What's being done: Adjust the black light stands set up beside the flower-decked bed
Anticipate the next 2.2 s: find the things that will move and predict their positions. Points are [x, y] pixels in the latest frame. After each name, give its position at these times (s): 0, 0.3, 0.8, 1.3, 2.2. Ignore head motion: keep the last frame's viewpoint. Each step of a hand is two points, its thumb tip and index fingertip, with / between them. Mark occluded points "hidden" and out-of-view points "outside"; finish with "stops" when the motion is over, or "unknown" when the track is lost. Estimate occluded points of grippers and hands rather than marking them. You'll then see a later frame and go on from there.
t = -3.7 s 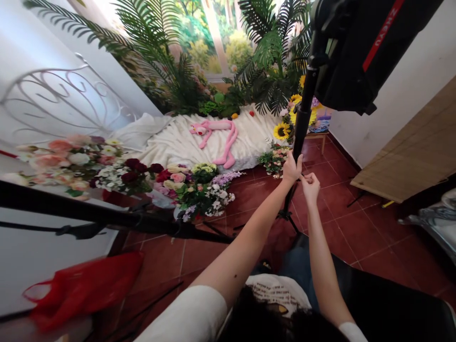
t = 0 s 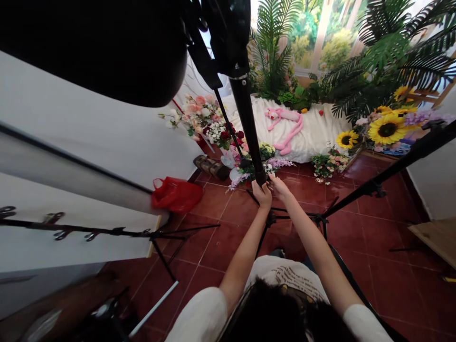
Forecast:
black light stand with round reflector lamp: [257, 161] [257, 162] [256, 169] stops
right hand: [267, 173]/[265, 177] [266, 172]/[265, 176] [262, 170]/[261, 178] [266, 172]/[263, 178] [257, 198]/[263, 187]

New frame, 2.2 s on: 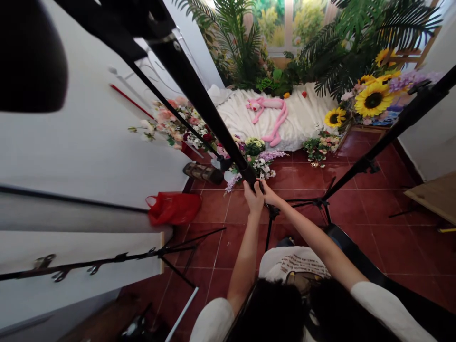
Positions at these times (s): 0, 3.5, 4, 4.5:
black light stand with round reflector lamp: [244, 168] [249, 161] stops
left hand: [256, 181]/[255, 179] [257, 168]/[257, 175] [258, 167]/[256, 171] [257, 172]/[254, 174]

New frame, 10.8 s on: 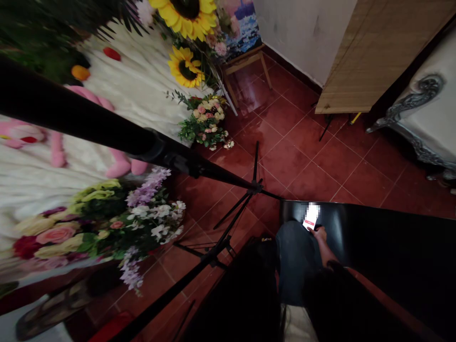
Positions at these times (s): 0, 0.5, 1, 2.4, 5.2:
black light stand with red-striped studio light: [178, 157] [178, 157] [178, 157] [104, 66] outside

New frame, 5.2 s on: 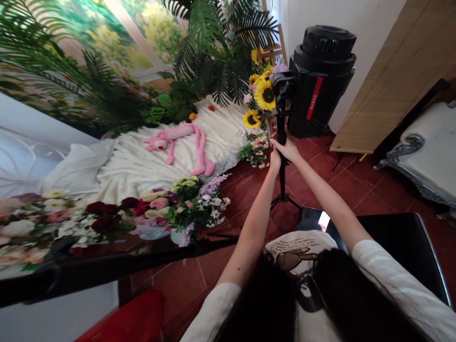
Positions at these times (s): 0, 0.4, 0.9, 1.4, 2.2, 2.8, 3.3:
black light stand with red-striped studio light: [281, 138] [282, 145] [282, 146] [282, 149] [282, 147] [283, 154] [280, 155]
right hand: [270, 140]/[272, 132] [289, 163]/[292, 154] [291, 158]/[292, 159] [289, 164]/[291, 159] [288, 158]/[296, 155] [288, 163]/[298, 165] [237, 199]/[246, 193]

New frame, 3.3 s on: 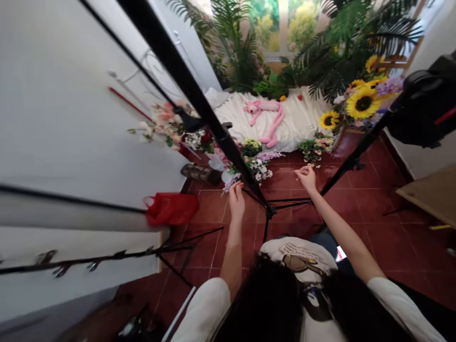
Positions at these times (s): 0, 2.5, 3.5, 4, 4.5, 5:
black light stand with round reflector lamp: [235, 159] [239, 165] [236, 161] [242, 166] stops
left hand: [241, 188]/[243, 184] [243, 177]/[252, 177] [236, 178]/[248, 171] [243, 182]/[253, 177] [259, 180]/[255, 178] [258, 179]/[254, 180]
right hand: [294, 170]/[302, 171] [256, 165]/[259, 165] [214, 142]/[225, 131] [236, 171]/[242, 162] [245, 182]/[243, 167] [255, 174]/[251, 175]

